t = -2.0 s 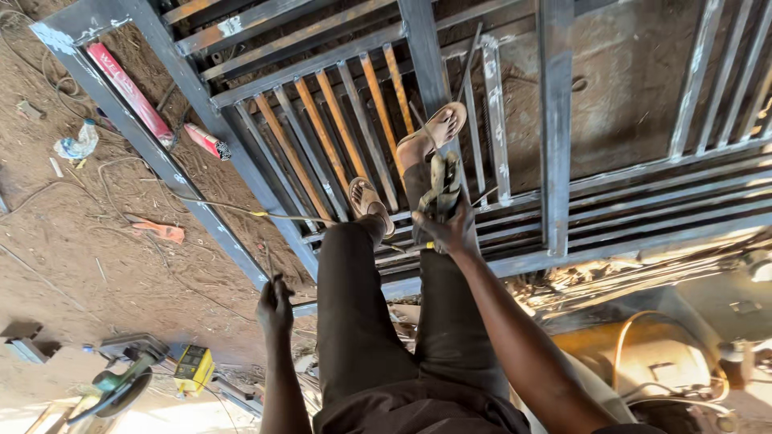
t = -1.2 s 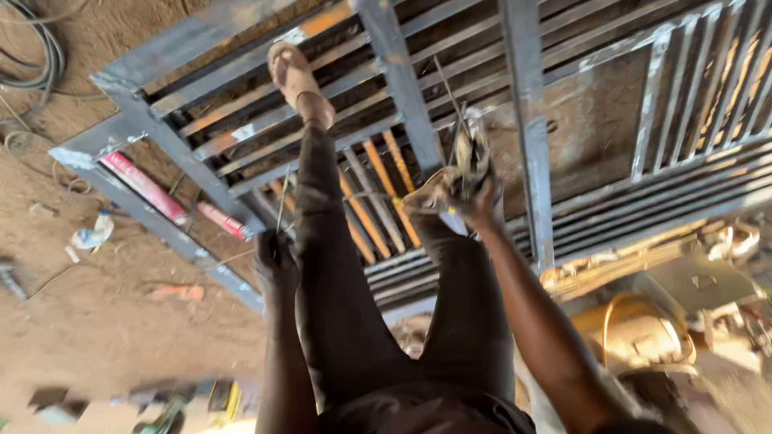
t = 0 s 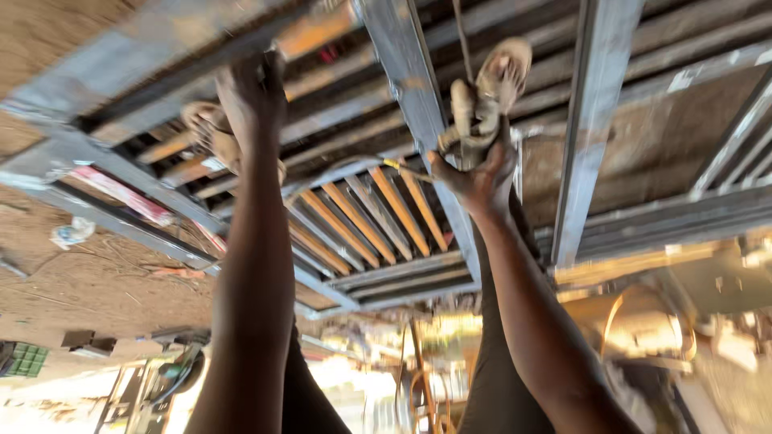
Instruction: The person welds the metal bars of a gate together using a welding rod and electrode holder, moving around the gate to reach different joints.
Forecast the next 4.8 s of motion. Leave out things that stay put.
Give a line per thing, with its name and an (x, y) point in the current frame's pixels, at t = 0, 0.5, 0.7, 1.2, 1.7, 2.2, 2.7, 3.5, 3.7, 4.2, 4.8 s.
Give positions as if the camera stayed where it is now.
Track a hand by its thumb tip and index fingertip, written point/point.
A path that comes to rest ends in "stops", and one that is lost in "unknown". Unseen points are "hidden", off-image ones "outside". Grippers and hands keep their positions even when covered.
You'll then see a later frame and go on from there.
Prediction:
electrode holder with clamped electrode and cable: (475, 124) (468, 131) (471, 128) (465, 115) (462, 102) (456, 116) (458, 117) (457, 114) (453, 120) (446, 101) (455, 103)
loose welding rod: (219, 94) (237, 19) (238, 17) (295, 41) (291, 14) (297, 42) (300, 28) (249, 42) (232, 46) (268, 37) (300, 29)
left hand: (273, 45)/(266, 55) outside outside (306, 21)/(310, 28) (278, 34)/(286, 43) (289, 47)/(303, 64) (313, 54)/(324, 65) (186, 31)/(207, 49) (220, 40)/(243, 62) (269, 57)/(279, 51) (312, 60)/(327, 76)
right hand: (435, 155)/(472, 119) (429, 158)/(471, 121) (430, 159)/(472, 116) (429, 146)/(467, 106) (421, 143)/(461, 99) (422, 149)/(466, 107) (427, 152)/(466, 111) (427, 156)/(456, 126) (426, 165)/(473, 124) (410, 152)/(449, 109) (412, 146)/(456, 102)

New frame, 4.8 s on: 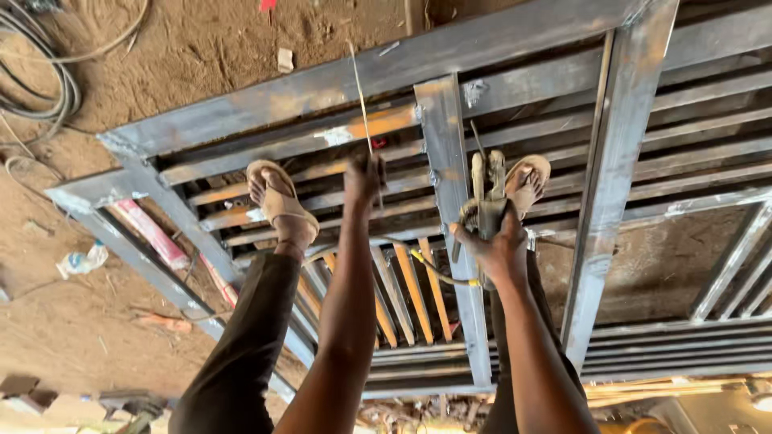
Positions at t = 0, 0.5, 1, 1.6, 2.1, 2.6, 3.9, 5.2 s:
electrode holder with clamped electrode and cable: (490, 195) (480, 178) (483, 189) (487, 186) (487, 180) (487, 185) (487, 171) (494, 187)
loose welding rod: (365, 124) (361, 117) (356, 110) (363, 121) (367, 119) (372, 123) (379, 111) (376, 143)
left hand: (370, 148)/(378, 161) (374, 156)/(380, 168) (366, 144)/(372, 147) (381, 153)/(383, 157) (383, 165)/(388, 176) (369, 142)/(376, 148) (388, 151)/(390, 157) (381, 150)/(385, 156)
right hand: (449, 225)/(490, 195) (444, 217)/(494, 183) (445, 225)/(501, 187) (450, 223)/(497, 189) (448, 221)/(493, 188) (446, 219)/(495, 185) (447, 209)/(497, 172) (453, 224)/(500, 189)

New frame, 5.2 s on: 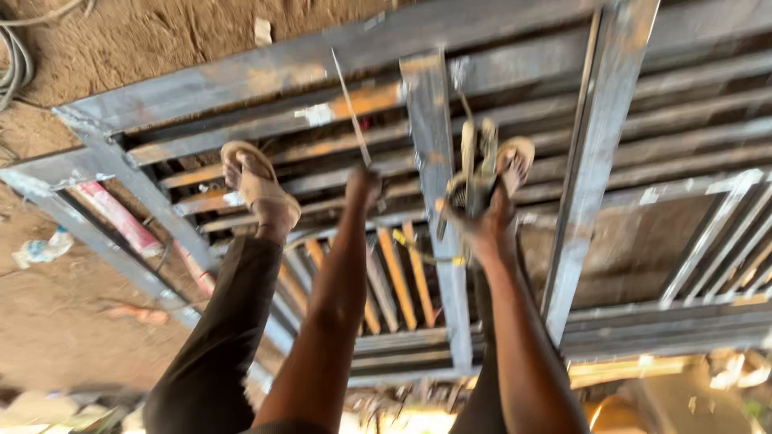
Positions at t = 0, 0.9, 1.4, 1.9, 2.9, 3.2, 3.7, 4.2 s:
electrode holder with clamped electrode and cable: (478, 169) (484, 167) (483, 177) (489, 161) (492, 140) (490, 153) (498, 152) (495, 160)
loose welding rod: (357, 127) (351, 82) (349, 98) (357, 96) (375, 82) (390, 98) (373, 79) (359, 74)
left hand: (361, 134)/(366, 141) (367, 117)/(375, 129) (343, 135)/(350, 140) (363, 146)/(373, 153) (382, 122)/(390, 127) (393, 141)/(398, 138) (376, 147)/(380, 155) (380, 119)/(392, 125)
right hand: (437, 208)/(484, 172) (446, 206)/(481, 179) (447, 210)/(477, 177) (445, 190)/(477, 162) (448, 186)/(473, 166) (445, 192)/(479, 165) (456, 196)/(487, 167) (455, 202)/(486, 176)

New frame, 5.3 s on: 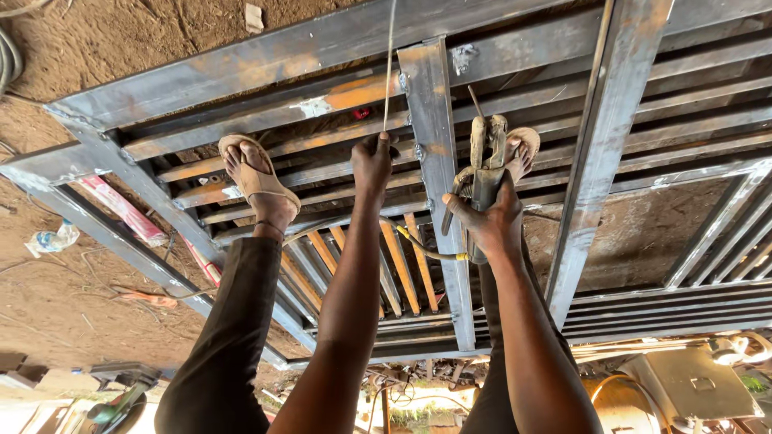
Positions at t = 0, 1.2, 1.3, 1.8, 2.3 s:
loose welding rod: (388, 87) (362, 73) (330, 77) (385, 84) (341, 75)
left hand: (385, 133)/(395, 142) (370, 115)/(386, 123) (368, 117)/(381, 113) (383, 135)/(384, 141) (347, 117)/(359, 121)
right hand: (447, 198)/(480, 176) (446, 197)/(493, 162) (447, 194)/(500, 161) (449, 198)/(497, 167) (447, 204)/(477, 182)

